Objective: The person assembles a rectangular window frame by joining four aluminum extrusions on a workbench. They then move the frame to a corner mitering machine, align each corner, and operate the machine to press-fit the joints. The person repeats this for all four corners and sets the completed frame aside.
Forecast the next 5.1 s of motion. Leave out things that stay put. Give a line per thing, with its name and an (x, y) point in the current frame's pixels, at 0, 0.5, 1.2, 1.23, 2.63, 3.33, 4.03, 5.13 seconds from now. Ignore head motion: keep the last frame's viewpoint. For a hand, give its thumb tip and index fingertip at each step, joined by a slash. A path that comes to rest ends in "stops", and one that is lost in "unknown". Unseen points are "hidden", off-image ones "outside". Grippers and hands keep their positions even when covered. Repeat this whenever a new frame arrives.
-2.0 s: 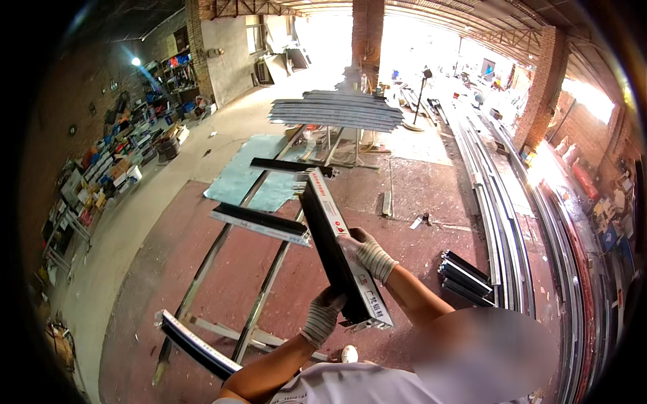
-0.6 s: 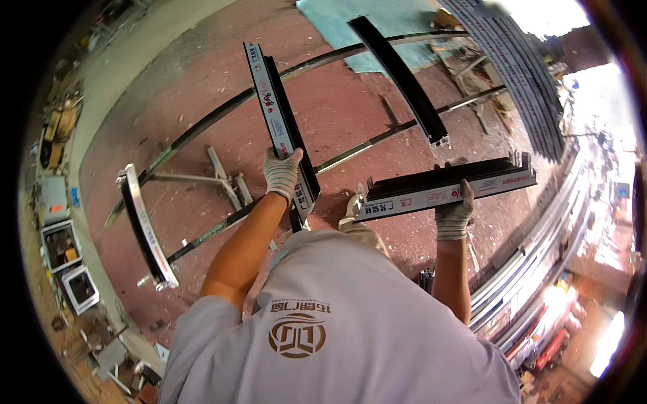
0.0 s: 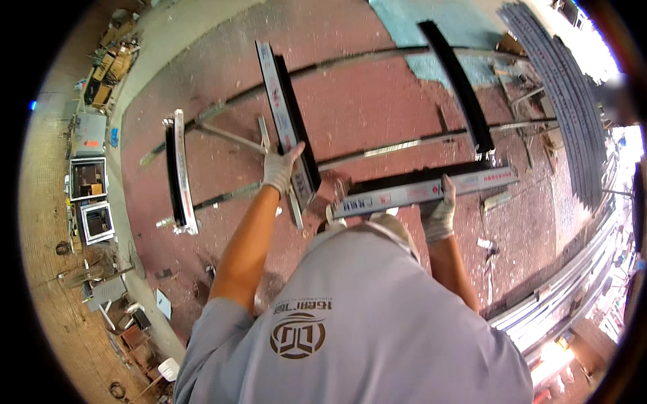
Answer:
black aluminum extrusion with printed film: (423, 189) (382, 207) (378, 207) (378, 207) (382, 204) (380, 200) (381, 196) (382, 188)
black aluminum extrusion with printed film: (286, 121) (283, 134) (285, 135) (285, 134) (291, 136) (288, 133) stops
left hand: (304, 143)/(282, 141) (293, 191)/(286, 166) (296, 218)/(289, 188) (296, 218)/(288, 188) (307, 236)/(290, 187) (307, 224)/(291, 192) (304, 230)/(289, 185) (305, 220)/(293, 184)
right hand: (447, 177)/(431, 170) (395, 193)/(388, 195) (392, 196)/(381, 191) (392, 196)/(381, 192) (395, 193)/(384, 188) (390, 189)/(387, 189) (389, 184)/(388, 185) (418, 175)/(411, 173)

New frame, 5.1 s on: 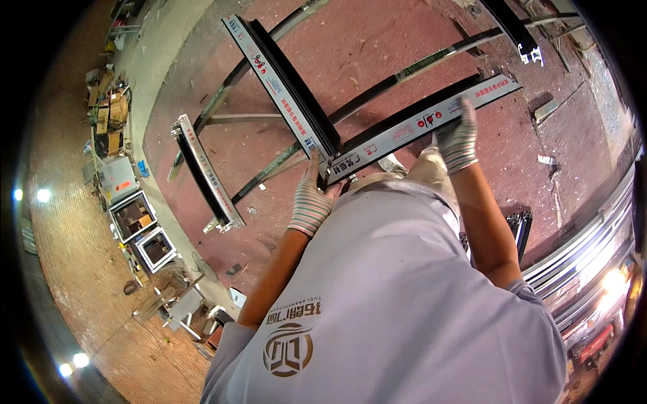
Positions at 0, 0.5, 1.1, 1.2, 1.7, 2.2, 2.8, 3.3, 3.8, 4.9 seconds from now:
black aluminum extrusion with printed film: (423, 121) (399, 148) (408, 153) (405, 154) (401, 148) (407, 144) (445, 96) (445, 104) (440, 114) (432, 127)
black aluminum extrusion with printed film: (284, 93) (274, 104) (276, 113) (275, 111) (274, 114) (275, 117) (300, 64) (308, 65) (307, 78) (308, 109)
black aluminum extrusion with printed film: (508, 22) (508, 22) (508, 22) (508, 22) (508, 22) (508, 22) (508, 22) outside outside outside
left hand: (343, 183)/(317, 147) (293, 113)/(275, 107) (300, 133)/(283, 123) (300, 132)/(281, 121) (301, 134)/(277, 127) (306, 136)/(286, 128) (466, 115)/(440, 81) (465, 110)/(442, 86) (462, 120)/(437, 97) (464, 128)/(441, 106)
right hand: (460, 96)/(451, 95) (463, 110)/(459, 105) (472, 120)/(464, 113) (472, 124)/(465, 117) (469, 112)/(459, 105) (474, 102)/(465, 95) (507, 80)/(483, 78) (512, 26)/(518, 25) (481, 21)/(487, 6) (455, 36)/(458, 19)

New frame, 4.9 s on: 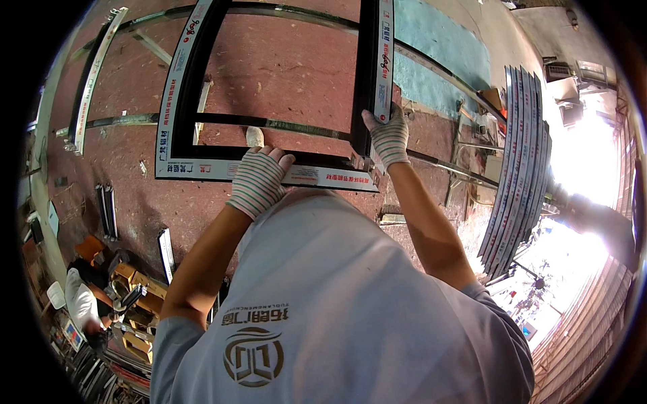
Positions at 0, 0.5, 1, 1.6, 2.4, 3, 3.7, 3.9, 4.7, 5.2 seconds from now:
black aluminum extrusion with printed film: (266, 170) (271, 167) (274, 166) (271, 168) (273, 166) (278, 165) (284, 157) (278, 158) (300, 83) outside
black aluminum extrusion with printed film: (182, 79) (184, 68) (185, 65) (184, 65) (187, 60) (192, 57) (203, 39) (191, 46) outside (494, 7)
black aluminum extrusion with printed film: (376, 66) (387, 74) (379, 86) (381, 86) (378, 85) (386, 87) (389, 80) (383, 86) (487, 101) (367, 165)
left hand: (294, 190)/(289, 158) (289, 178)/(291, 155) (290, 179)/(292, 152) (287, 180)/(289, 154) (291, 181)/(293, 154) (294, 180)/(294, 151) (300, 178)/(298, 148) (285, 194)/(271, 179) (304, 69)/(298, 66) outside
right hand: (363, 114)/(384, 105) (369, 119)/(389, 113) (367, 119)/(386, 112) (367, 124)/(387, 116) (366, 127)/(384, 116) (371, 130)/(390, 124) (369, 123)/(395, 111) (376, 90)/(387, 90) (493, 111)/(484, 97) (472, 243)/(472, 214)

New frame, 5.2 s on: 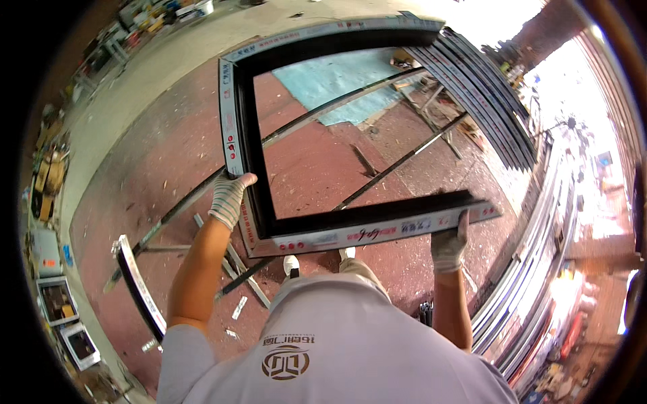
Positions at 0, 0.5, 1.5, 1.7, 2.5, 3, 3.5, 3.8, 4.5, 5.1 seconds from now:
black aluminum extrusion with printed film: (239, 154) (272, 116) (281, 103) (281, 103) (281, 103) (281, 103) (281, 103) (281, 103) hidden hidden
black aluminum extrusion with printed film: (334, 36) (388, 112) (397, 139) stops
black aluminum extrusion with printed film: (374, 229) (302, 233) (274, 214) (274, 214) (274, 214) (274, 214) (274, 214) (274, 214) (271, 233) (274, 233)
black aluminum extrusion with printed film: (139, 291) (139, 291) (139, 291) (139, 291) (150, 297) (157, 274) (337, 289) (408, 269) (395, 276) (399, 269)
left hand: (254, 176)/(247, 170) (265, 135)/(262, 123) (297, 364)/(287, 361) outside (135, 301)/(137, 304) (147, 275)/(157, 276) (315, 285)/(311, 286) (364, 276)/(352, 261) (347, 324)/(315, 309) (358, 328)/(316, 304)
right hand: (464, 215)/(452, 196) (342, 291)/(346, 284) (408, 311)/(412, 303) (416, 298)/(421, 288) (359, 335)/(359, 334) (316, 319)/(314, 315) (347, 284)/(332, 274) (424, 250)/(415, 255) (420, 251)/(408, 252) (422, 247)/(407, 249)

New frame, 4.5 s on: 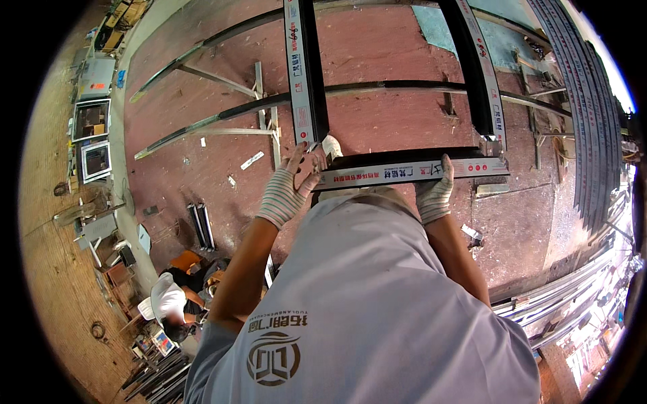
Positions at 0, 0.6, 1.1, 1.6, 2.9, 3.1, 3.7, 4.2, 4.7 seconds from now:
black aluminum extrusion with printed film: (478, 63) (478, 63) (478, 63) (495, 71) (493, 72) (492, 76) (490, 85) (492, 99) (494, 104)
black aluminum extrusion with printed film: (304, 63) (307, 64) (317, 56) (321, 62) (313, 55) (309, 62) stops
black aluminum extrusion with printed film: (406, 170) (415, 163) (424, 159) (442, 155) (424, 149) (420, 147) (411, 142) (416, 139) (420, 141)
left hand: (319, 178)/(298, 144) (330, 195)/(302, 139) (338, 183)/(318, 129) (346, 171)/(331, 125) (320, 124)/(314, 117) (317, 127)/(311, 128) (308, 122)/(308, 130) (314, 120)/(320, 128) (320, 122)/(320, 127)
right hand: (448, 156)/(435, 152) (452, 150)/(436, 146) (456, 147)/(437, 145) (467, 142)/(452, 141) (414, 137)/(401, 143) (389, 139)/(377, 144) (371, 135)/(366, 138) (353, 132)/(354, 135) (357, 132)/(355, 135)

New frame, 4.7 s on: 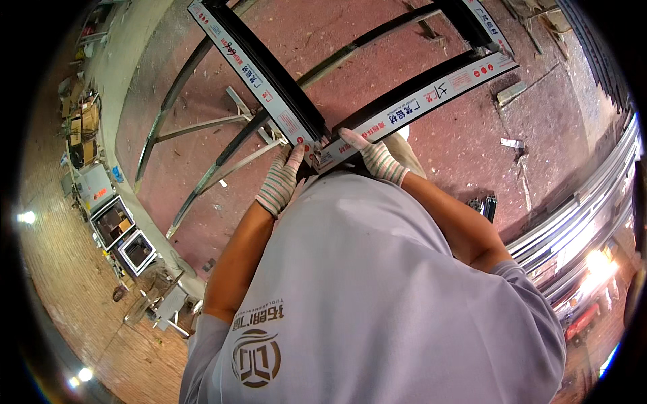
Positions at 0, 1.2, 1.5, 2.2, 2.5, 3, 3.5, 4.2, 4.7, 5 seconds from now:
black aluminum extrusion with printed film: (473, 18) outside outside outside outside outside outside outside outside outside
black aluminum extrusion with printed film: (259, 79) (256, 82) (256, 68) outside outside outside outside outside outside (265, 43)
black aluminum extrusion with printed film: (417, 104) (407, 102) (419, 91) (468, 64) (499, 53) (513, 49) (500, 35) (496, 48) (482, 56) (430, 98)
left hand: (299, 142)/(306, 142) (287, 100)/(297, 106) (293, 93)/(305, 99) (457, 16)/outside (491, 13)/(519, 15) (507, 15)/(530, 16) (501, 16)/(528, 12) (486, 2)/outside outside (258, 33)/(211, 41)
right hand: (341, 134)/(344, 134) (329, 141)/(328, 139) (329, 138)/(329, 132) (522, 52)/(511, 56) (529, 49)/(519, 51) (531, 43)/(526, 41) (529, 37)/(522, 37) (516, 38)/(499, 24) (531, 63)/(520, 58) (516, 5)/(508, 1)

